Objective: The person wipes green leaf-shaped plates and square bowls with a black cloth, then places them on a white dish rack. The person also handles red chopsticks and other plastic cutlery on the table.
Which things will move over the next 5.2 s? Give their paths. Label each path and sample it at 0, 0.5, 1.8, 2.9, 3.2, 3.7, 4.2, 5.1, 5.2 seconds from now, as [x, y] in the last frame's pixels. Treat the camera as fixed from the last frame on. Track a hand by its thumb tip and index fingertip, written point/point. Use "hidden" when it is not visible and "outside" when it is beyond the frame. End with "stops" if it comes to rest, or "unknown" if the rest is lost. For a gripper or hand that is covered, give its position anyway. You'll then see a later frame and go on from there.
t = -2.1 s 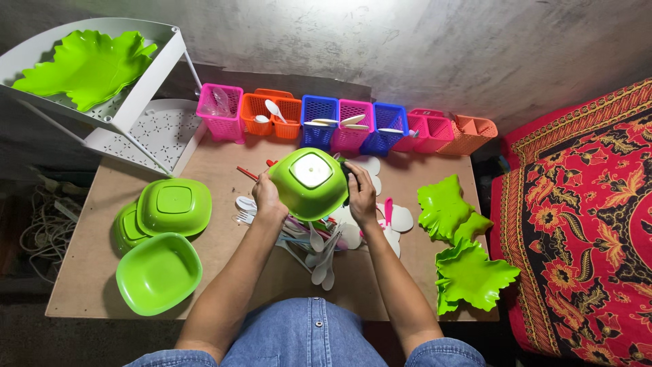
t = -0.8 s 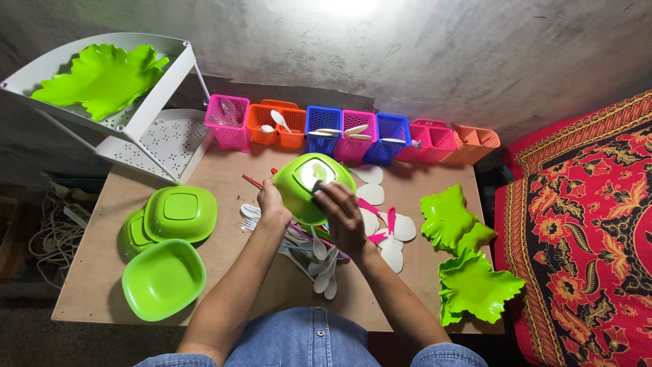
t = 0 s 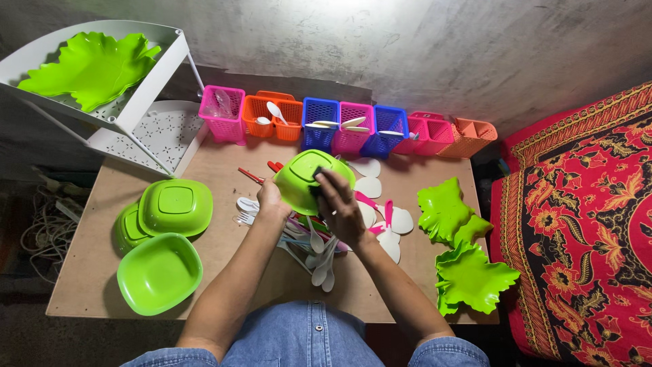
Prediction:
green square bowl: [313, 181] [316, 185] [315, 183] [307, 187] [308, 196] [309, 182] [229, 166] [190, 145] [194, 145]
black cloth: [319, 177] [354, 169] [307, 189] [340, 170] [355, 187] [359, 191] [366, 188] stops
left hand: [272, 179]/[289, 168] [270, 175]/[282, 168] [271, 173]/[283, 167] [266, 178]/[278, 167] [265, 186]/[274, 181] [295, 188]/[301, 174] [203, 172]/[183, 153] [147, 152]/[140, 131] [153, 163]/[155, 143]
right hand: [322, 197]/[320, 175] [360, 163]/[352, 158] [313, 204]/[309, 188] [339, 183]/[338, 165] [353, 186]/[357, 174] [340, 162]/[322, 172] [261, 176]/[253, 171] [195, 159]/[197, 154] [197, 155]/[200, 154]

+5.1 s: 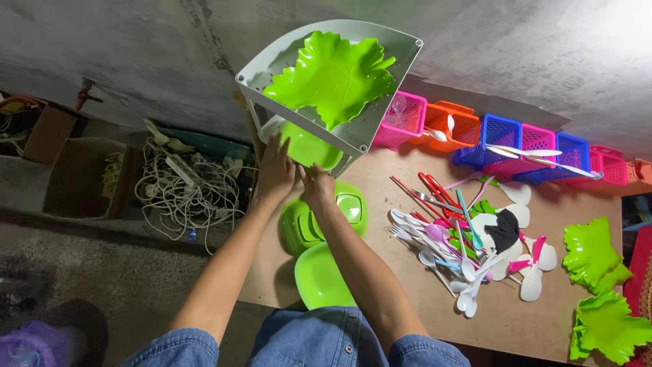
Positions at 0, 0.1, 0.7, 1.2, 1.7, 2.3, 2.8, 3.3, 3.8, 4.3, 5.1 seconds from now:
green square bowl: [311, 147] [311, 146] [292, 136] stops
black cloth: [502, 230] [502, 230] [502, 230] [502, 230] [502, 230] [502, 230] [502, 230] [502, 230] [502, 230] [473, 208] [512, 224]
white two-tier corner dish rack: [324, 107] [324, 107] [305, 93] [284, 100] [283, 97] [281, 94] [294, 92] stops
red chopstick: [416, 198] [416, 198] [416, 198] [416, 198] [416, 198] [416, 198] [416, 198] [416, 198] [487, 194] [478, 194] [530, 216]
left hand: [289, 157]/[287, 136] [288, 167]/[293, 148] [264, 147]/[259, 132] [236, 126]/[213, 107] [231, 125]/[220, 111] [226, 130]/[226, 131] [281, 178]/[262, 161] [373, 205]/[368, 184] [435, 225]/[425, 206] [432, 225]/[431, 224] [465, 228]/[462, 240]
right hand: [317, 163]/[316, 157] [318, 159]/[317, 157] [315, 169]/[319, 163] [307, 156]/[308, 150] [314, 149]/[313, 145] [324, 146]/[325, 141] [346, 175]/[350, 164] [412, 194]/[415, 191] [452, 197]/[451, 189] [466, 212]/[476, 197] [499, 228]/[504, 215]

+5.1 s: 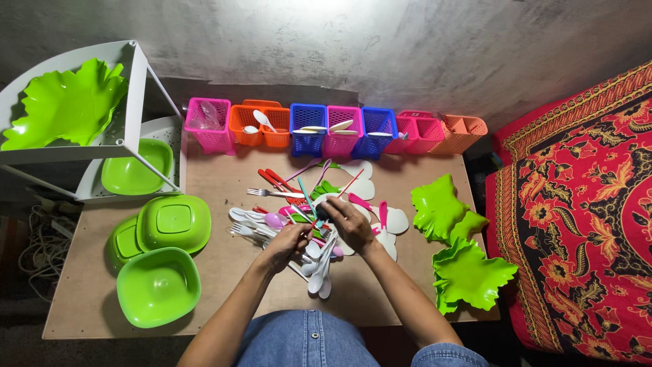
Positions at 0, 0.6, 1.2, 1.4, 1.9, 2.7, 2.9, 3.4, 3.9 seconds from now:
black cloth: [325, 210] [341, 192] [390, 168] [350, 192] [372, 169] [375, 172] [386, 166] [360, 181] [338, 189]
left hand: [309, 224]/[307, 237] [307, 223]/[307, 234] [305, 225]/[302, 237] [303, 219]/[303, 231] [308, 223]/[306, 237] [309, 219]/[312, 220] [308, 217]/[309, 217] [305, 216]/[306, 211] [308, 211]/[308, 210]
right hand: [333, 216]/[323, 202] [347, 208]/[344, 187] [394, 167]/[394, 150] [356, 197]/[353, 180] [378, 171]/[371, 157] [380, 175]/[375, 161] [389, 167]/[387, 150] [358, 188]/[350, 173] [338, 198]/[338, 185]

